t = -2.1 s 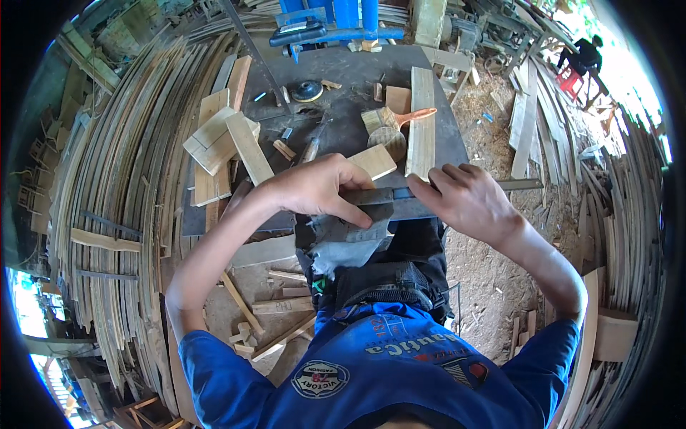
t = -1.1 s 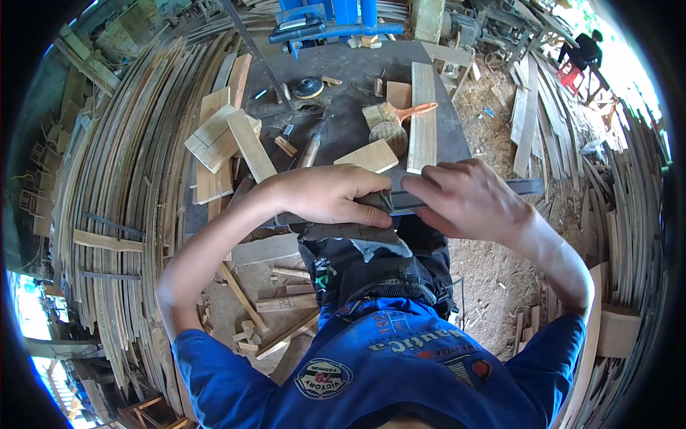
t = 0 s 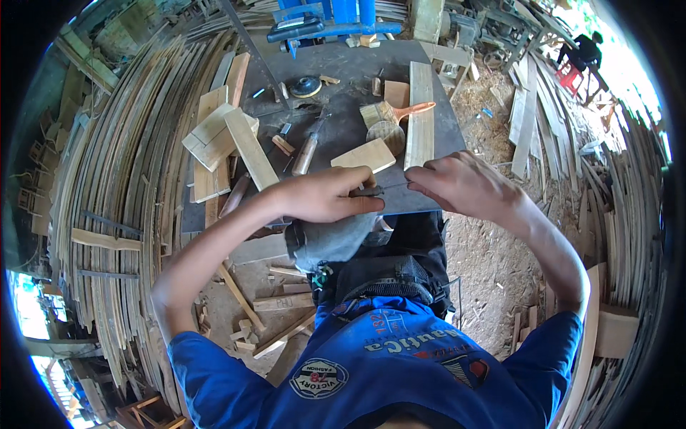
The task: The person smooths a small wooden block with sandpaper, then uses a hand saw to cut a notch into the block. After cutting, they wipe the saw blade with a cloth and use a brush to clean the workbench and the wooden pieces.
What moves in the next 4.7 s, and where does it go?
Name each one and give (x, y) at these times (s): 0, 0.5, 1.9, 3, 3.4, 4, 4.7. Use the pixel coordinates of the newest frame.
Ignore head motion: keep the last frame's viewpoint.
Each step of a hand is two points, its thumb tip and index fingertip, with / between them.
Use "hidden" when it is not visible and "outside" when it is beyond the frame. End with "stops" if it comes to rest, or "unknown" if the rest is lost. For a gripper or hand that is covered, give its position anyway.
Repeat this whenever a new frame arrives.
thin metal hand saw blade: (402, 186) (421, 195) (416, 237) (444, 256) (422, 234) (429, 233) (427, 269)
gray sandpaper cloth: (334, 234) (360, 226) (381, 226) (383, 223) (369, 249) (380, 241) (377, 238)
left hand: (382, 210)/(368, 201) (384, 215)/(377, 196) (386, 239)/(365, 210) (379, 243)/(360, 206) (399, 245)/(380, 234) (384, 257)/(367, 254) (372, 245)/(375, 235)
right hand: (422, 189)/(422, 182) (428, 202)/(430, 195) (411, 249)/(427, 243) (403, 235)/(416, 259) (415, 239)/(426, 240) (413, 248)/(417, 232) (392, 260)/(394, 280)

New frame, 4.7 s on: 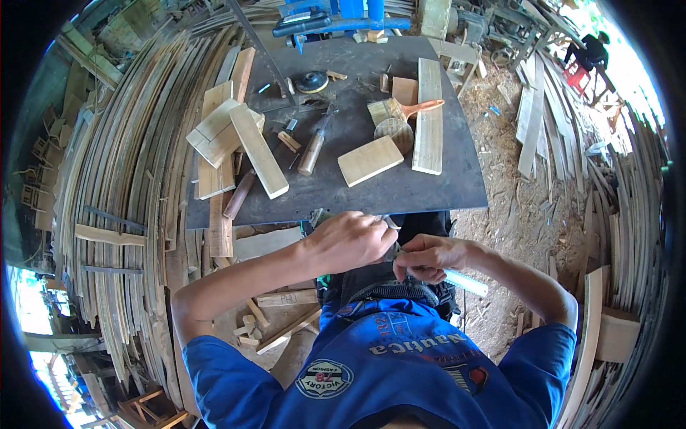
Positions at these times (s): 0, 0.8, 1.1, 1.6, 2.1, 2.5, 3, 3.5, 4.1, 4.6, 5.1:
thin metal hand saw blade: (434, 270) (392, 236) (429, 216) (382, 134) (397, 158) (380, 145) (379, 137) (363, 129) (359, 129) (368, 125) (362, 129)
gray sandpaper cloth: (384, 238) (371, 241) (356, 254) (384, 205) (411, 212) (401, 205) (397, 195) (385, 172) stops
left hand: (378, 246)/(382, 235) (378, 257)/(366, 251) (378, 253)/(368, 262) (378, 187)/(387, 192) (366, 183)/(353, 159) (374, 176)/(359, 152) (365, 150)/(360, 156) stops
right hand: (399, 261)/(400, 281) (394, 246)/(396, 243) (401, 233)/(400, 228) (381, 197)/(372, 196) (405, 215)/(409, 220) (399, 201)/(394, 210) (394, 193)/(390, 202) (383, 178)/(390, 179) stops

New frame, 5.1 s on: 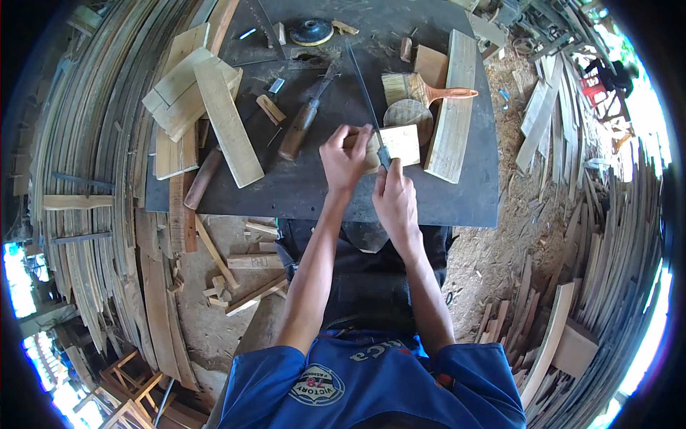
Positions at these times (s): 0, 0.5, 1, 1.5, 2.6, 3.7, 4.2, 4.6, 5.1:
thin metal hand saw blade: (369, 105) (374, 107) (386, 138) (381, 106) (390, 150) (375, 168) (376, 159) (377, 154) (386, 168)
gray sandpaper cloth: (385, 160) (388, 162) (406, 202) (392, 164) (404, 210) (386, 227) (390, 215) (390, 206) (400, 227)
left hand: (369, 128)/(362, 135) (369, 126)/(362, 133) (371, 123)/(364, 131) (374, 124)/(366, 135) (368, 128)/(365, 126) (363, 139)/(360, 139) stops
right hand: (382, 169)/(391, 170) (384, 174)/(394, 172) (402, 206)/(410, 203) (392, 172)/(391, 176) (401, 218)/(410, 214) (389, 235)/(396, 213) (390, 225)/(398, 204) (393, 218)/(401, 202) (397, 230)/(407, 210)

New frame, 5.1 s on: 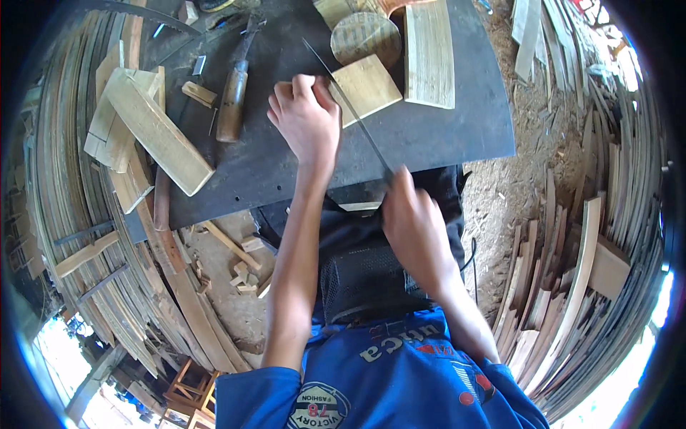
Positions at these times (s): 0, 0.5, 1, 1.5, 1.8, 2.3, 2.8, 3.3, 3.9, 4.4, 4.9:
thin metal hand saw blade: (352, 112) (354, 121) (353, 120) (349, 119) (374, 140) (354, 110) (354, 115) (344, 108) (341, 98) (354, 121) (327, 81)
gray sandpaper cloth: (390, 180) (393, 194) (389, 191) (382, 187) (418, 218) (393, 185) (401, 190) (397, 185) (392, 179) (406, 199) (378, 148)
left hand: (316, 84)/(309, 83) (316, 84)/(312, 86) (318, 79)/(312, 84) (317, 83)/(310, 86) (318, 81)/(312, 83) (320, 89)/(314, 80) (328, 98)/(318, 87) (326, 98)/(318, 89) (320, 99)/(319, 93) stops
right hand: (387, 185)/(394, 156) (385, 190)/(393, 163) (385, 198)/(391, 177) (386, 202)/(395, 194) (420, 231)/(430, 224) (392, 201)/(394, 156) (393, 207)/(387, 162) (391, 198)/(379, 151) (391, 198)/(373, 144) (396, 206)/(383, 155) (383, 181)/(368, 127)

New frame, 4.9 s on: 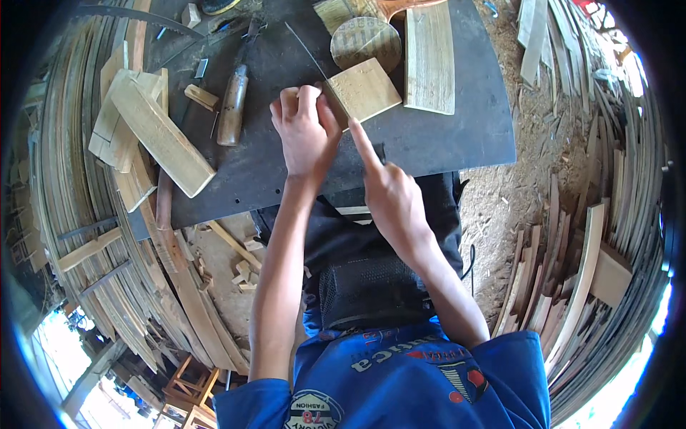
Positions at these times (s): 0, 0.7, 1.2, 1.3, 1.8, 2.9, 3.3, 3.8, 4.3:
thin metal hand saw blade: (329, 86) (331, 83) (348, 125) (340, 94) (356, 135) (363, 147) (379, 157) (475, 81) (460, 130)
gray sandpaper cloth: (378, 153) hidden hidden hidden hidden hidden (427, 235) (475, 149) (464, 164)
small rectangular wooden block: (350, 98) (353, 96) (351, 98) (361, 107) (344, 96) (352, 106) (354, 109) (337, 120) (285, 117)
left hand: (319, 100)/(318, 96) (324, 101)/(315, 86) (328, 100)/(316, 85) (335, 105)/(323, 89) (324, 98)/(310, 83) (306, 83)/(311, 103) (310, 83)/(313, 102) (329, 108)/(319, 114) (255, 127)/(284, 101)
right hand: (384, 186)/(369, 133) (385, 194)/(372, 138) (399, 208)/(389, 159) (386, 174)/(377, 123) (411, 212)/(407, 169) (419, 230)/(411, 187) (432, 237)/(436, 201) (468, 153)/(486, 123) outside/(457, 1)

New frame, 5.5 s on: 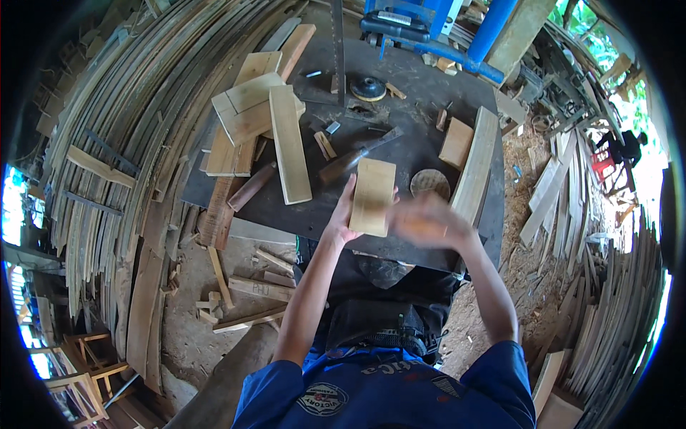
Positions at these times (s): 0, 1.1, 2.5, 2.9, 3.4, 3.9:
small rectangular wooden block: (372, 197) (368, 227) (188, 322) (219, 303) (417, 208) (424, 212)
paintbrush with orange handle: (416, 225) (477, 160) (340, 233) (408, 179) (394, 292) (409, 255)
round sanding disc: (430, 186) (398, 196) (162, 286) (231, 259) (425, 179) (417, 191)
left hand: (353, 173)/(387, 177) (353, 217)/(354, 209) (166, 339)/(158, 284) (203, 301)/(204, 260) (418, 197)/(401, 192) (357, 164)/(339, 149)
right hand: (404, 229)/(399, 227) (472, 168)/(469, 167) (347, 228)/(341, 225) (402, 187)/(396, 180) (390, 303)/(385, 297) (404, 260)/(401, 253)

